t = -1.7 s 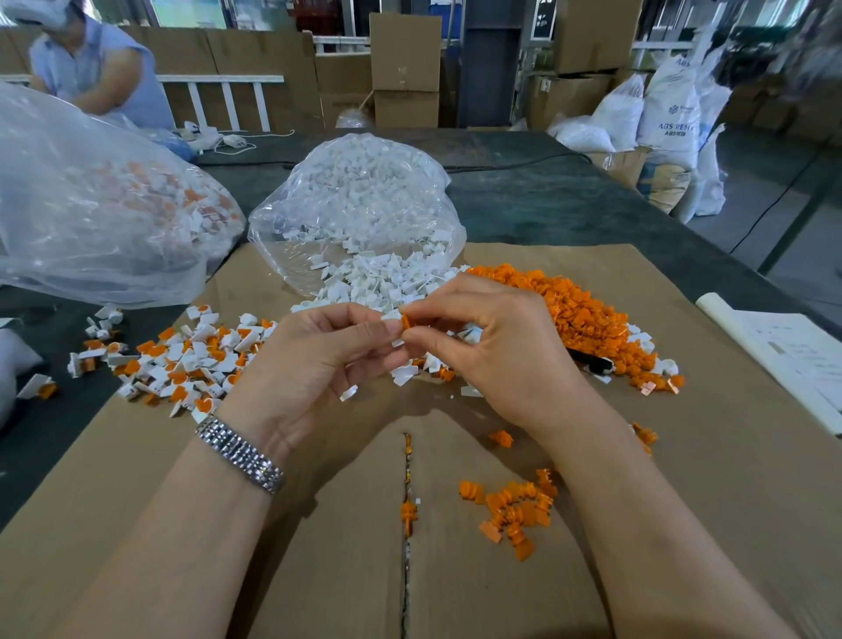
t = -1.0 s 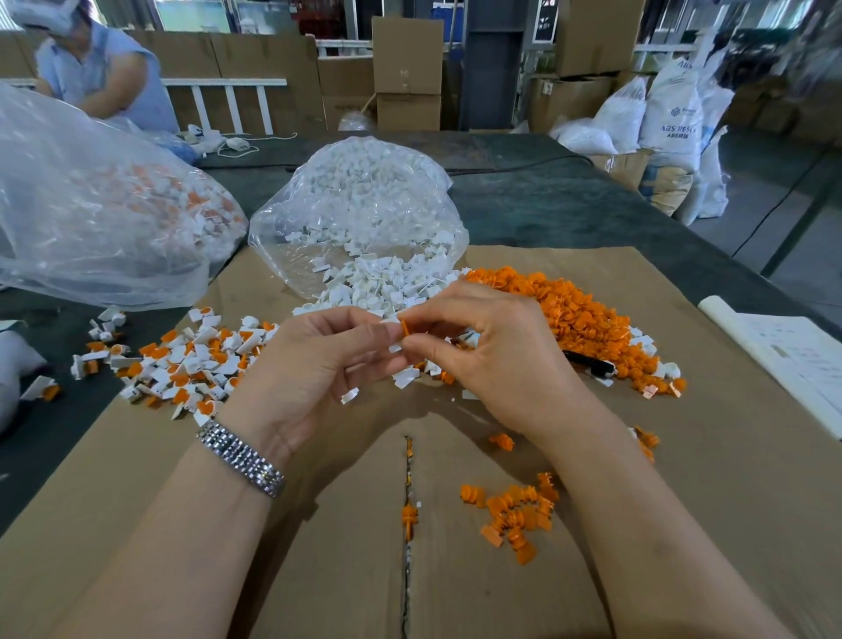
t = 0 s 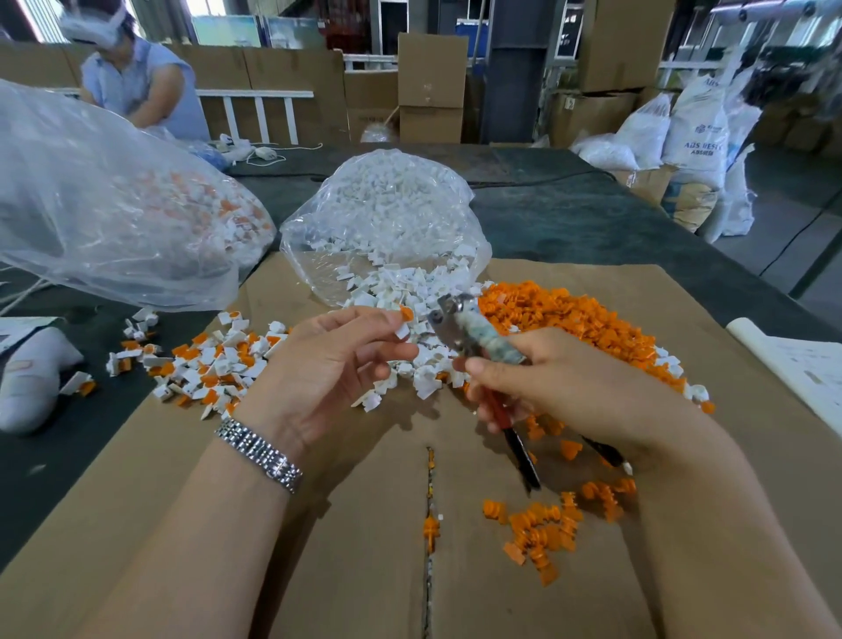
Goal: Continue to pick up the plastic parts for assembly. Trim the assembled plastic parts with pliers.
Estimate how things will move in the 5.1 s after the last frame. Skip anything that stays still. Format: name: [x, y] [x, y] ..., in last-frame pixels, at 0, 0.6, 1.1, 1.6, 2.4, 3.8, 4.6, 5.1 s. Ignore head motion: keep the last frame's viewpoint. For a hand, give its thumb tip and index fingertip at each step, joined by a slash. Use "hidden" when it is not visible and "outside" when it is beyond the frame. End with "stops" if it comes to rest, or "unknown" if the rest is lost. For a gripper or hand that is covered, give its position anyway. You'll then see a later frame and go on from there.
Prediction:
metal pliers with taped handle: [489, 353] [474, 367] [465, 362] [526, 349] [634, 395] stops
small white and orange plastic part: hidden hidden hidden hidden hidden [453, 342] [438, 321] [439, 331]
left hand: [406, 318]/[409, 319] [412, 332]/[413, 336] [408, 330]/[405, 335] [324, 314]/[329, 314] [448, 389]/[466, 359] [449, 367]/[455, 339] [427, 332]/[454, 322] [428, 341]/[452, 321]
right hand: [467, 362]/[471, 390] [440, 375]/[467, 408] [430, 371]/[473, 412] [498, 362]/[532, 334] [510, 413]/[520, 405] [461, 337]/[457, 333] [456, 345]/[449, 296] [456, 342]/[450, 315]

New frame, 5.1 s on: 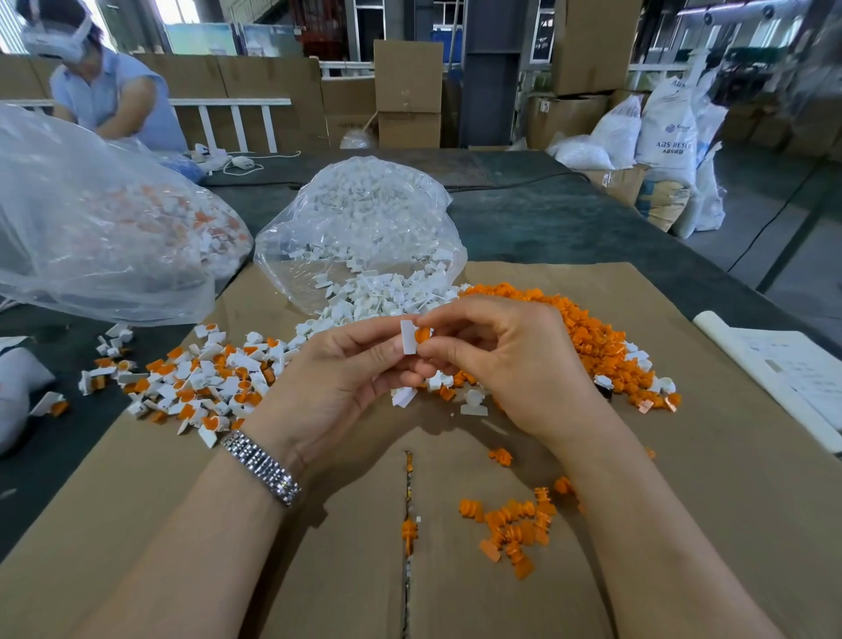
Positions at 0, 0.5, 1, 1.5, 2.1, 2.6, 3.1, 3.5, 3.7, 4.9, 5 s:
metal pliers with taped handle: [595, 391] [595, 391] [595, 391] [595, 391] [595, 391] [497, 365] [486, 318] [427, 348] [417, 350] [503, 340] [503, 346]
small white and orange plastic part: [412, 336] [404, 332] [403, 334] [404, 334] [403, 342] [384, 329] [372, 313] [371, 308] [368, 311] hidden hidden
left hand: [401, 346]/[425, 326] [402, 341]/[425, 322] [397, 346]/[425, 333] [399, 344]/[425, 333] [403, 350]/[394, 357] [382, 325]/[378, 331] [372, 310]/[385, 310] [377, 305]/[377, 309] [374, 308]/[370, 316] [275, 342]/[260, 326] [325, 338]/[311, 343]
right hand: [428, 346]/[422, 320] [420, 343]/[414, 320] [419, 344]/[412, 322] [419, 345]/[413, 322] [413, 353]/[409, 333] [482, 386]/[525, 360] [477, 326]/[469, 335] [425, 367]/[420, 376] [420, 368]/[419, 375] [483, 352]/[516, 328] [477, 358]/[514, 333]

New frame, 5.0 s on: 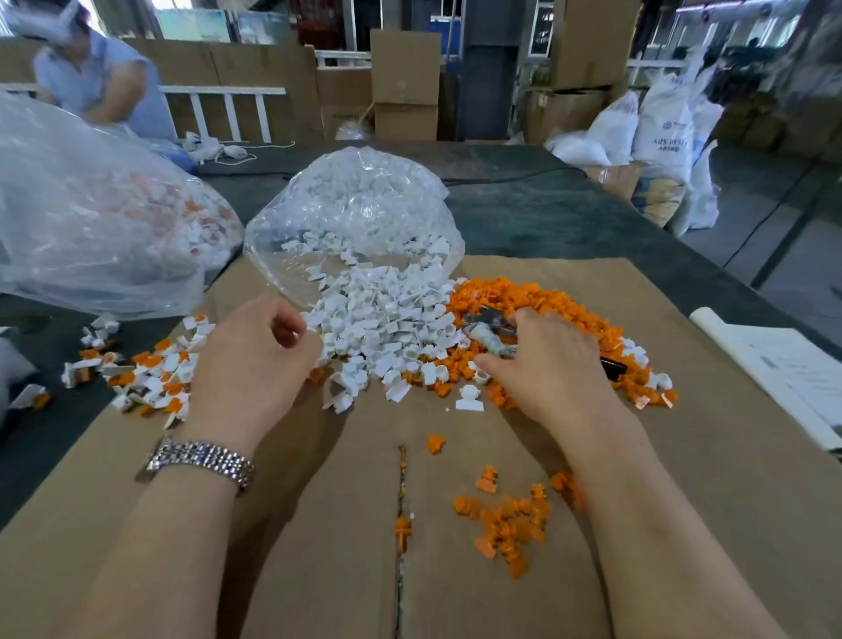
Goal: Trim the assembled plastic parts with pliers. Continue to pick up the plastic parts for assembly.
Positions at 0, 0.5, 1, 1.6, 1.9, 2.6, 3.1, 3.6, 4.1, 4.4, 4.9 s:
metal pliers with taped handle: [500, 340] [581, 381] [581, 381] [581, 381] [581, 381] [581, 381] [581, 381] [581, 381] [581, 381] [489, 348] [495, 313]
small white and orange plastic part: hidden hidden hidden [395, 347] [400, 335] [402, 317] [390, 311] [394, 313] [393, 323] [379, 325] [368, 315]
left hand: [317, 331]/[303, 336] [359, 380]/[343, 384] [388, 362]/[377, 353] [406, 368]/[389, 353] [394, 354]/[406, 336] [404, 331]/[401, 313] [386, 329]/[389, 306] [388, 327]/[395, 308] [397, 331]/[390, 328] [381, 326]/[374, 323] [372, 317]/[363, 312]
right hand: [473, 353]/[510, 328] [419, 372]/[457, 363] [429, 349]/[446, 353] [408, 349]/[401, 347] [420, 337]/[410, 334] [410, 310]/[413, 316] [408, 328]/[399, 290] [407, 331]/[400, 298] [407, 337]/[398, 315] [473, 339]/[509, 325] [484, 320]/[494, 347]

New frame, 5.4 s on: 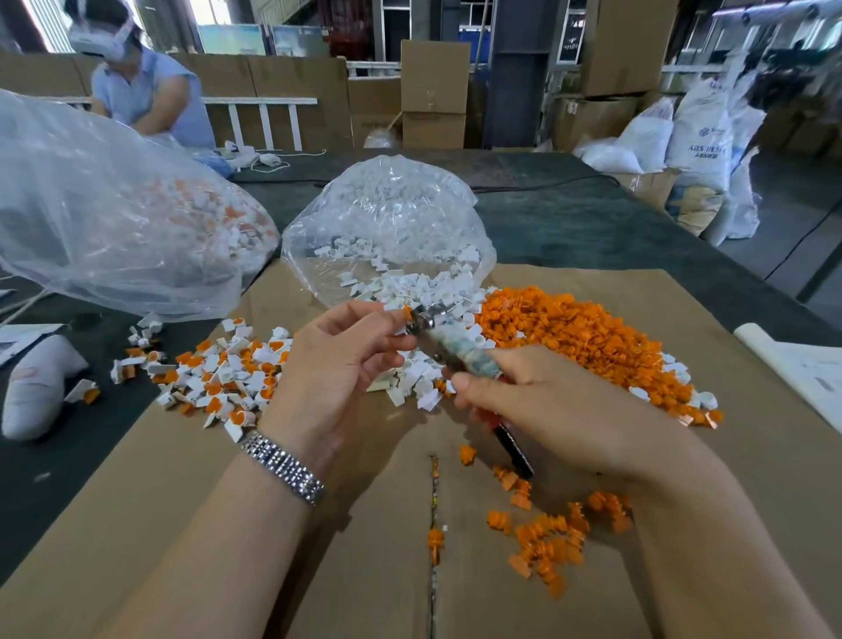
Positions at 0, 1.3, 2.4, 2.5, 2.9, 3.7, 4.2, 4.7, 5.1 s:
metal pliers with taped handle: [466, 358] [550, 342] [659, 408] stops
small white and orange plastic part: hidden hidden [423, 381] [426, 378] [436, 358] [429, 341] [444, 349] [437, 337] [436, 340]
left hand: [410, 315]/[397, 314] [308, 327]/[305, 315] [426, 363]/[431, 359] [425, 362]/[432, 356] [424, 370]/[437, 349] [427, 341]/[448, 337] [441, 353]/[448, 335] [430, 348]/[452, 335] [431, 346]/[448, 333]
right hand: [450, 376]/[463, 409] [524, 357]/[556, 337] [464, 369]/[480, 367] [466, 356]/[486, 349] [448, 349]/[458, 340] [456, 341]/[452, 335] [451, 344]/[460, 352] [454, 350]/[448, 323] [455, 348]/[446, 322]

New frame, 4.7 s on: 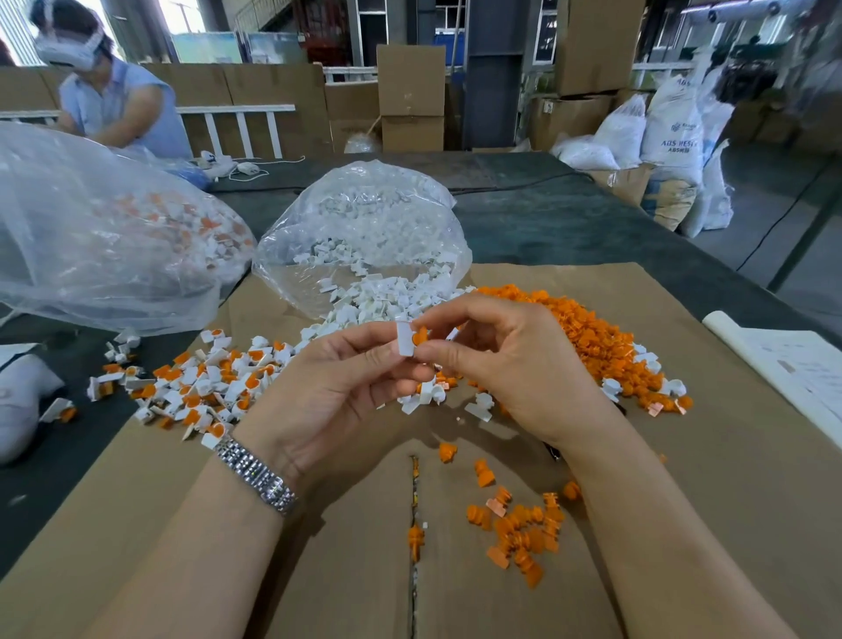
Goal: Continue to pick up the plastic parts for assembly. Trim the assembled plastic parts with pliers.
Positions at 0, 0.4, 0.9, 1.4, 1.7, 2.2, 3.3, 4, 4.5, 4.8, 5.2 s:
metal pliers with taped handle: [602, 396] [602, 396] [602, 396] [515, 361] [511, 367] [495, 324] [426, 348] [436, 371] [442, 377] [441, 375] [473, 333]
small white and orange plastic part: [409, 339] [409, 342] [415, 344] [398, 335] [394, 334] [388, 322] [367, 303] [373, 334] [381, 347] [383, 346] [416, 375]
left hand: [403, 350]/[424, 336] [404, 348]/[421, 334] [414, 351]/[404, 354] [399, 338]/[395, 335] [398, 336]/[397, 335] [390, 324]/[395, 325] [372, 313]/[373, 317] [375, 344]/[373, 349] [384, 361]/[379, 365] [386, 358]/[383, 366] [414, 376]/[406, 372]
right hand: [426, 350]/[419, 324] [427, 348]/[419, 324] [424, 355]/[418, 330] [486, 356]/[526, 339] [500, 388]/[543, 381] [483, 349]/[462, 341] [404, 352]/[452, 391] [409, 377]/[442, 412] [411, 383]/[462, 419] [421, 388]/[460, 419] [431, 363]/[436, 352]

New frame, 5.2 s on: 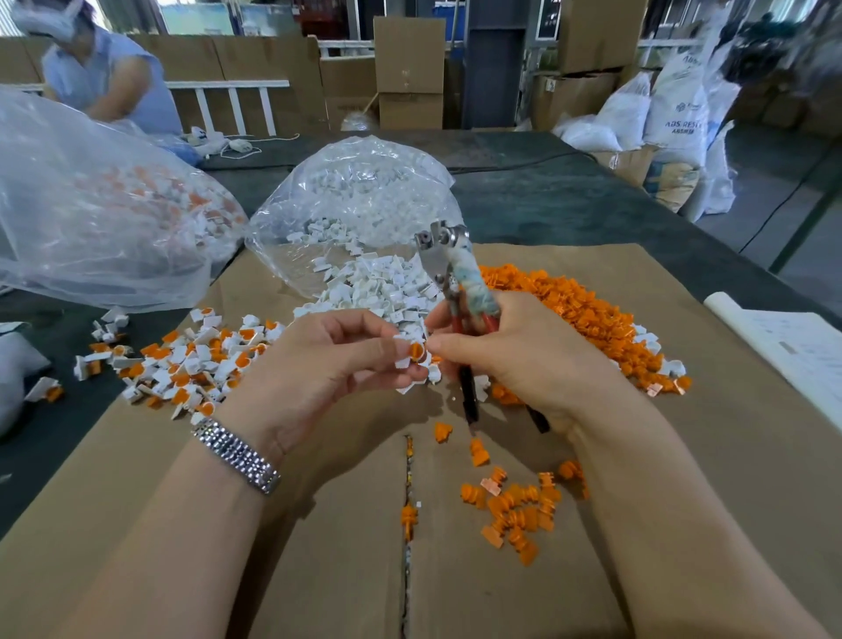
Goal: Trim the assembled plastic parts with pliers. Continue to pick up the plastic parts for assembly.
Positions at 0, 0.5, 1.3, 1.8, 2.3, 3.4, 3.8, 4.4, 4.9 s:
metal pliers with taped handle: [470, 303] [476, 337] [574, 378] stops
small white and orange plastic part: [410, 352] [409, 340] [408, 315] [409, 324] [402, 342] [411, 303] [403, 315] hidden hidden
left hand: [408, 353]/[401, 349] [406, 337]/[399, 343] [403, 324]/[398, 331] [404, 333]/[403, 338] [398, 333]/[394, 348] [403, 310]/[403, 319] [397, 308]/[397, 321] [307, 310]/[306, 329] [430, 359]/[427, 339]
right hand: [426, 340]/[432, 329] [446, 355]/[496, 325] [416, 321]/[414, 316] [419, 328]/[421, 332] [414, 340]/[408, 332] [414, 305]/[428, 315] [409, 314]/[421, 319] [490, 331]/[485, 334] [471, 373]/[458, 360]

